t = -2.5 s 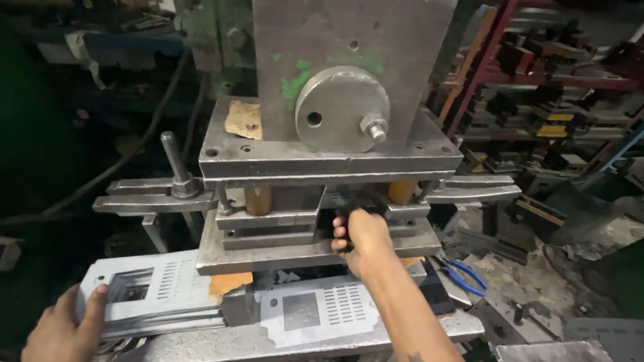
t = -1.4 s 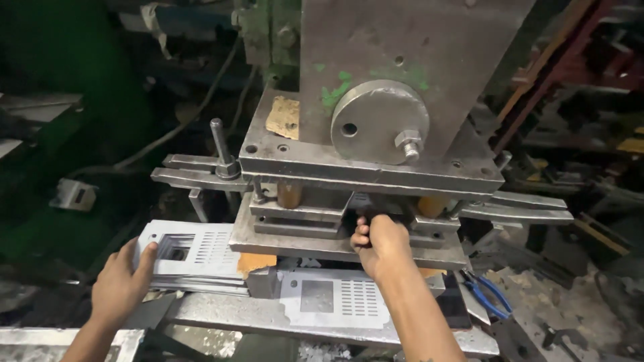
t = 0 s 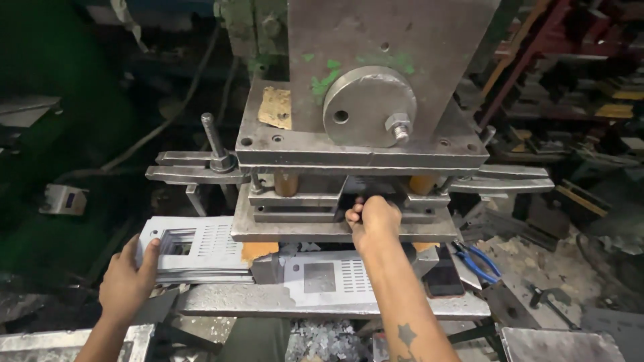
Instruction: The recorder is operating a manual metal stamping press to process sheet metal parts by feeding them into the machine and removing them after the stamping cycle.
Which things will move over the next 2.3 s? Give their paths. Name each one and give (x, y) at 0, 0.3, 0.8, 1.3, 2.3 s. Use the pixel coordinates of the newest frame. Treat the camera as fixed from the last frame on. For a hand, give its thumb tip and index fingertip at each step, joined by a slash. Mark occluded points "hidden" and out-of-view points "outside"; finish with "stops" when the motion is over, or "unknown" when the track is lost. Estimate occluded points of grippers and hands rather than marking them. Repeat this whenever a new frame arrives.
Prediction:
right hand: (371, 211)/(369, 195) (367, 206)/(363, 195) (366, 204)/(360, 193) (366, 201)/(360, 193) (366, 196)/(360, 188)

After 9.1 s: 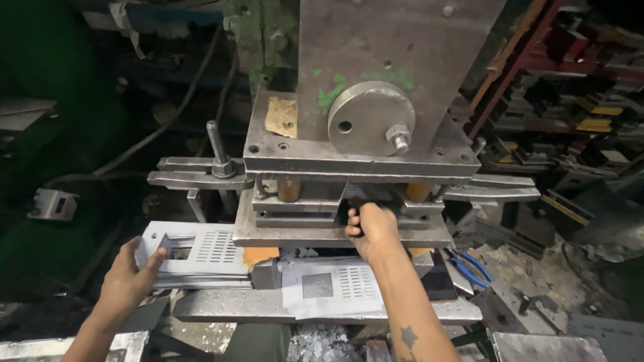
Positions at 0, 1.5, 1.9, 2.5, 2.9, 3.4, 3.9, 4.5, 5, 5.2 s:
slotted sheet metal plate: (364, 197) (345, 250) (340, 291) stops
slotted sheet metal plate: (194, 248) (164, 247) (185, 258) (302, 272) (395, 221) (397, 226) (373, 199) stops
left hand: (162, 253)/(136, 244) (111, 253)/(107, 260) (118, 269)/(127, 276) (216, 287)/(231, 286) (293, 243)/(312, 248) (183, 283)/(194, 281) (221, 288)/(201, 258) stops
right hand: (363, 214)/(356, 203) (370, 276)/(365, 280) (364, 317)/(357, 316) (329, 327)/(321, 321) (363, 232)/(349, 226) (382, 243)/(374, 239) (373, 214)/(368, 208) (372, 213)/(364, 204) (367, 213)/(359, 210) (365, 211)/(357, 209)

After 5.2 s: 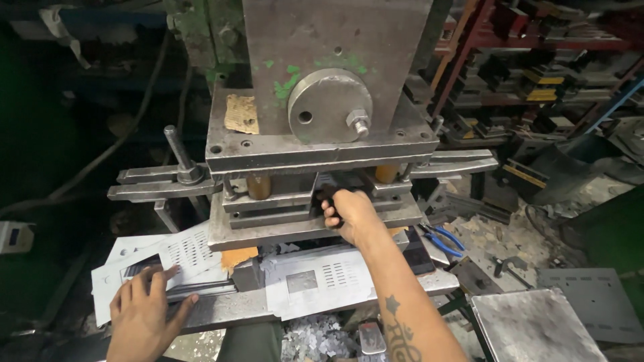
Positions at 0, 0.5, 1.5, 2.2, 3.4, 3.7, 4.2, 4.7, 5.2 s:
slotted sheet metal plate: (339, 184) (338, 184) (317, 261) (316, 284) stops
slotted sheet metal plate: (161, 261) (161, 261) (161, 261) (198, 289) (336, 189) (334, 186) (335, 186) (338, 193) (316, 224)
left hand: (194, 299)/(171, 272) (196, 299)/(171, 273) (110, 300)/(75, 315) (97, 321)/(113, 313) (134, 270)/(153, 263) (108, 268)/(95, 264) (128, 273)/(99, 269) (126, 267)/(100, 274) (96, 276)/(89, 289)
right hand: (333, 199)/(324, 198) (335, 203)/(326, 200) (346, 282)/(341, 287) (324, 323)/(317, 334) (337, 204)/(329, 192) (333, 202)/(324, 195) (330, 198)/(324, 197) (333, 200)/(326, 195) (343, 240)/(339, 246)

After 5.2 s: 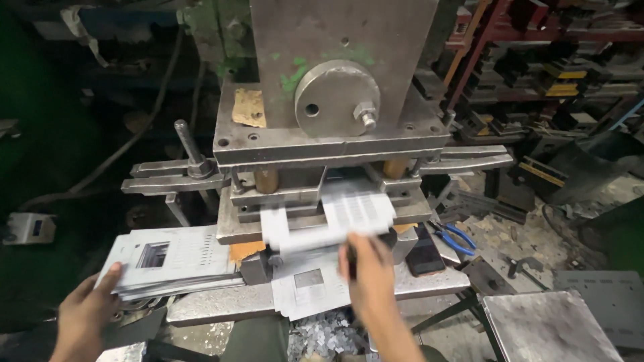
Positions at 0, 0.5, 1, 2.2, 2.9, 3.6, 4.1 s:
slotted sheet metal plate: (327, 218) (326, 278) stops
slotted sheet metal plate: (169, 255) (133, 262) (335, 224) (347, 184) stops
left hand: (112, 266)/(106, 278) (47, 294)/(65, 287) (269, 238)/(282, 238) (141, 248)/(148, 243) (140, 261)/(122, 265) stops
right hand: (353, 236)/(349, 242) (348, 301)/(341, 311) (341, 264)/(329, 256) (343, 200)/(333, 191) (340, 187)/(333, 191) (344, 197)/(335, 192) (349, 201)/(341, 195)

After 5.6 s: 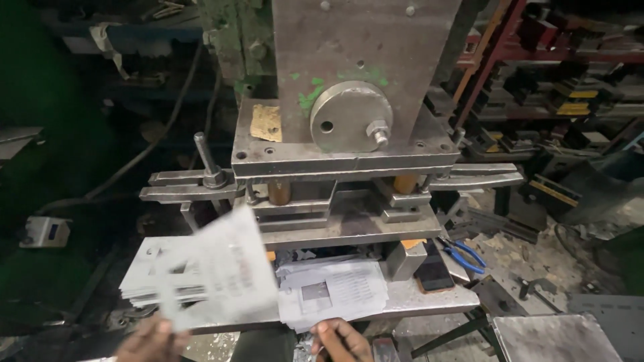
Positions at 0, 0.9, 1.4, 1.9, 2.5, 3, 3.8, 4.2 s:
slotted sheet metal plate: (216, 274) (353, 193) (356, 194) (354, 193) (356, 193) (355, 201) (335, 295) (335, 295)
slotted sheet metal plate: (161, 263) (161, 263) (161, 263) (161, 263) (161, 263) (161, 263) (180, 276) (138, 289)
left hand: (165, 334)/(175, 317) (264, 280)/(277, 269) (136, 261)/(129, 254) (157, 258)/(129, 266) (161, 257)/(137, 278) (162, 258)/(135, 279) (133, 273)/(123, 282) (64, 298)/(88, 295)
right hand: (324, 330)/(314, 331) (347, 203)/(340, 202) (349, 207)/(341, 204) (344, 204)/(338, 205) (344, 202)/(339, 206) (350, 207)/(341, 205) (360, 320)/(354, 321) (347, 329)/(340, 338)

